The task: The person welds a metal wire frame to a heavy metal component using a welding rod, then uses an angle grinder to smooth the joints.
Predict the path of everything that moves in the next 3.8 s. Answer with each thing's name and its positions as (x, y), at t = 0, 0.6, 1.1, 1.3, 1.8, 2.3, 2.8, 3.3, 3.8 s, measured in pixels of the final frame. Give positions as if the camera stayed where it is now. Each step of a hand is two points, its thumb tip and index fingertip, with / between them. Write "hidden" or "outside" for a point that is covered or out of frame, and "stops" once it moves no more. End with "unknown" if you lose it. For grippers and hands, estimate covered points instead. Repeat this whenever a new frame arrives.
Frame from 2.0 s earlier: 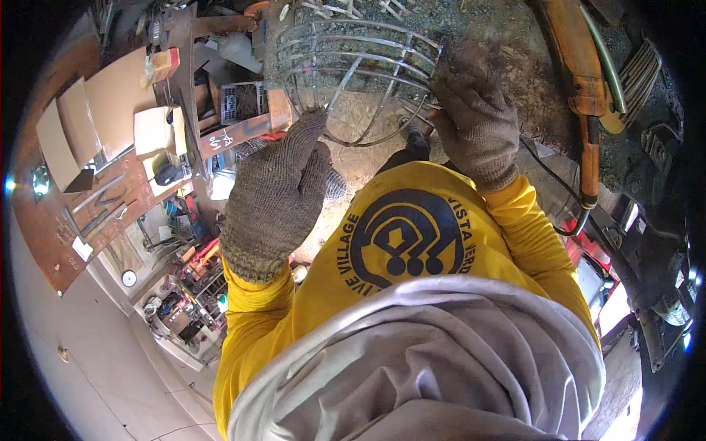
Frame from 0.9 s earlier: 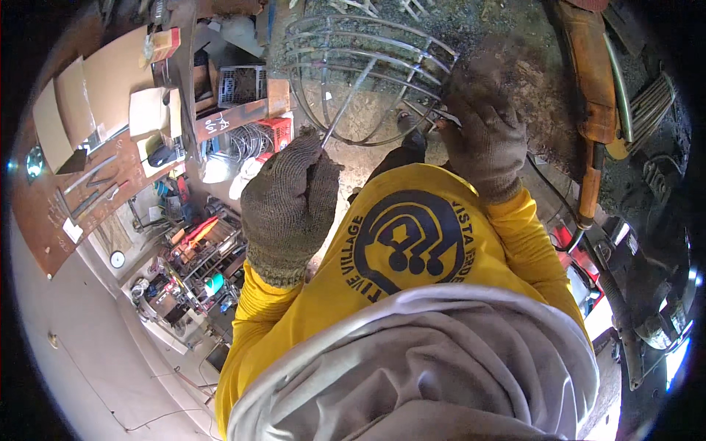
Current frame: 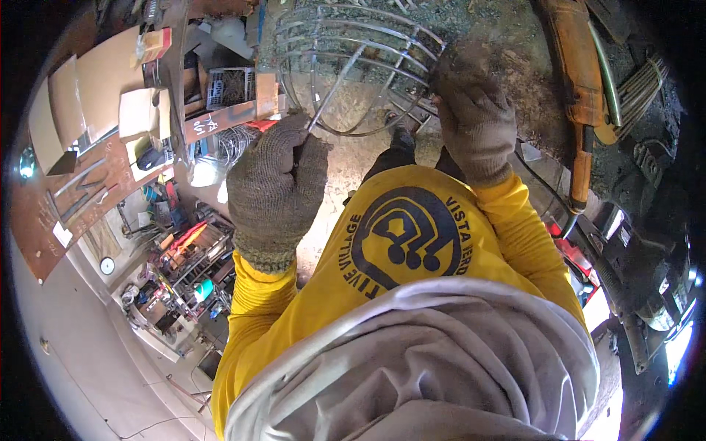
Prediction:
short flat metal strip: (336, 87) (335, 85) (332, 77) (327, 76) (327, 72) (324, 73) (323, 78) (329, 73) (321, 79)
welding electrode holder with rod: hidden hidden (605, 307) (626, 304) (634, 303) (656, 292) (685, 280) (625, 309) (544, 109)
left hand: (318, 145)/(304, 123) (317, 136)/(302, 114) (311, 124)/(305, 105) (306, 114)/(299, 99) (316, 100)/(300, 92) (316, 112)/(300, 101) (305, 118)/(296, 100) (317, 111)/(305, 95) (308, 122)/(297, 99)
right hand: (446, 99)/(443, 81) (443, 93)/(443, 78) (551, 235)/(583, 235) (600, 269)/(606, 282) (631, 257)/(631, 260) (619, 259)/(640, 227) (662, 284)/(670, 255) (575, 321)/(598, 257) (491, 149)/(509, 109)

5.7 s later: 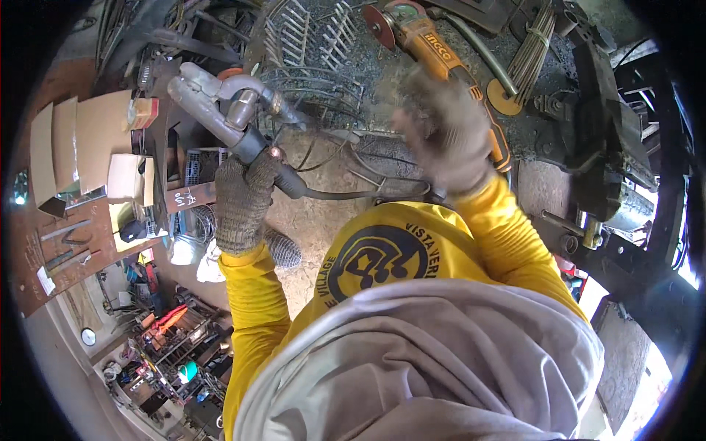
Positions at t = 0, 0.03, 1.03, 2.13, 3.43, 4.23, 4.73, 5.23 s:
welding electrode holder with rod: (229, 127) (229, 127) (235, 125) (249, 123) (446, 83) (437, 103) (420, 109) (412, 108)
orange angle grinder: (439, 57) (439, 57) (435, 21) (427, 13) (429, 38) stops
left hand: (275, 148)/(271, 153) (275, 148)/(271, 154) (281, 152)/(276, 155) (295, 151)/(283, 152) (287, 162)/(274, 148) stops
right hand: (387, 135)/(402, 79) (411, 105)/(440, 55) (427, 24)/(443, 18) (428, 20)/(447, 1) (431, 138)/(432, 119) (434, 155)/(434, 150) (428, 157)/(429, 144) (423, 155)/(425, 136)

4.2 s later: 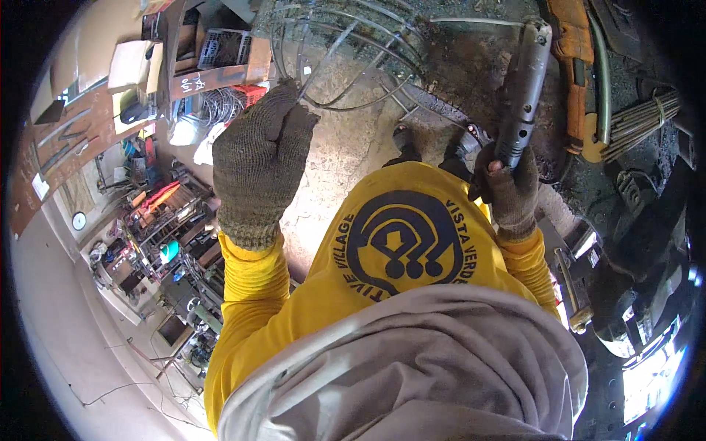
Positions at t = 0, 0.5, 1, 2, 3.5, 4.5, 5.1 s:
welding electrode holder with rod: (523, 99) (501, 98) (493, 92) (508, 99) (484, 93) hidden (490, 95)
right hand: (490, 159)/(491, 145) (484, 164)/(490, 138) (480, 160)/(490, 127) (492, 161)/(496, 137) (473, 158)/(486, 124) (468, 174)/(468, 159) (474, 163)/(487, 121)

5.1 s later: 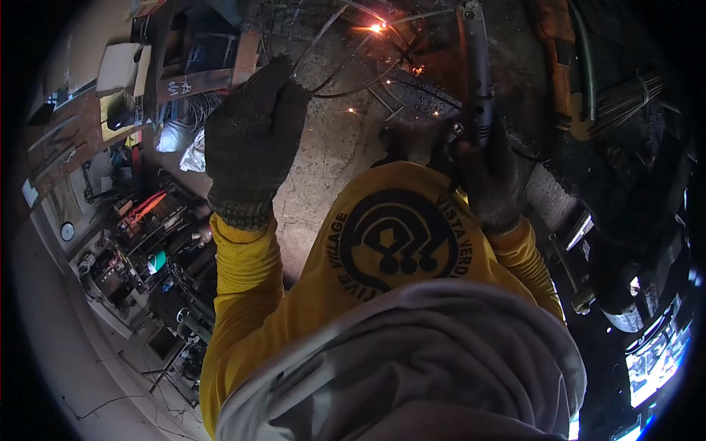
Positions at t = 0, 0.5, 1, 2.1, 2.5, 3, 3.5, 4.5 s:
short flat metal strip: (319, 40) (318, 40) hidden hidden hidden (332, 28) (320, 38) hidden
welding electrode holder with rod: (477, 77) (467, 75) (463, 82) (461, 79) (460, 78) (480, 76) (464, 75) (483, 74)
left hand: (297, 91)/(287, 64) (297, 91)/(286, 73) (292, 99)/(279, 78) (273, 96)/(255, 70) (276, 105)/(270, 80) (297, 92)/(289, 67) (297, 92)/(289, 68) (287, 102)/(280, 78)
right hand: (464, 144)/(475, 104) (458, 143)/(469, 109) (450, 155)/(457, 131) (454, 139)/(477, 96) (451, 170)/(453, 149) (456, 153)/(460, 129) (457, 141)/(468, 105) (457, 153)/(462, 124)

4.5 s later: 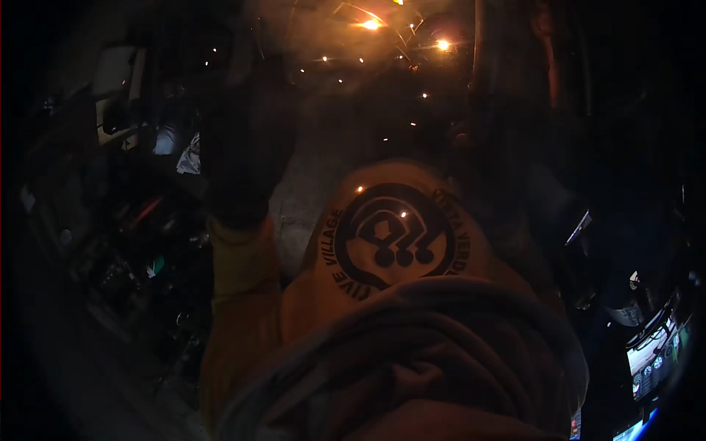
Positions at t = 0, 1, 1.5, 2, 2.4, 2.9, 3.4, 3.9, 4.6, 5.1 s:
curved metal wire frame: (334, 31) (334, 31) (334, 31) (334, 31) (336, 16) (337, 19) (340, 18) (339, 26) stops
short flat metal strip: hidden (299, 35) hidden hidden hidden hidden hidden hidden (395, 65) hidden
welding electrode holder with rod: (483, 72) (496, 71) (244, 87) (200, 141) (220, 94) (238, 85) (236, 86) (226, 83) (225, 95) (219, 93)
left hand: (284, 96)/(277, 72) (265, 88)/(258, 65) (300, 134)/(302, 105) (240, 150)/(254, 122) (252, 104)/(269, 80) (271, 90)/(287, 70) (271, 94)/(283, 72) (260, 87)/(277, 68) (259, 103)/(279, 73) (250, 101)/(271, 76)
right hand: (456, 150)/(461, 122) (464, 135)/(487, 102) (320, 209)/(328, 80) (378, 116)/(397, 68) (405, 72)/(426, 41) (413, 87)/(422, 49) (402, 88)/(408, 58) (452, 52)/(467, 14) (399, 51)/(420, 1) (448, 52)/outside

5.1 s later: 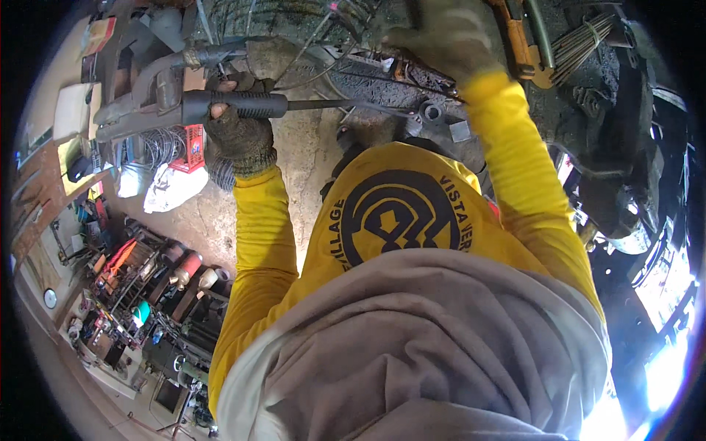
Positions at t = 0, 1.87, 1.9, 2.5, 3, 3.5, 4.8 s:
curved metal wire frame: (296, 22) (303, 1) (294, 12) stops
short flat metal strip: hidden (350, 58) (366, 51) (335, 34) (181, 31) (239, 19) (230, 17)
welding electrode holder with rod: (176, 110) (227, 178) (222, 177) (142, 120) (151, 54) (182, 11) (256, 9)
left hand: (210, 112)/(227, 87) (264, 205)/(251, 159) (259, 204)/(247, 160) (171, 150)/(172, 123) (160, 95)/(166, 63) (197, 39)/(200, 20) (245, 21)/(262, 29)
right hand: (399, 31)/outside (330, 80)/(316, 80) (350, 67)/(334, 67) (341, 61)/(329, 63) (179, 79)/(185, 77) (217, 73)/(234, 65) (216, 59)/(238, 46)

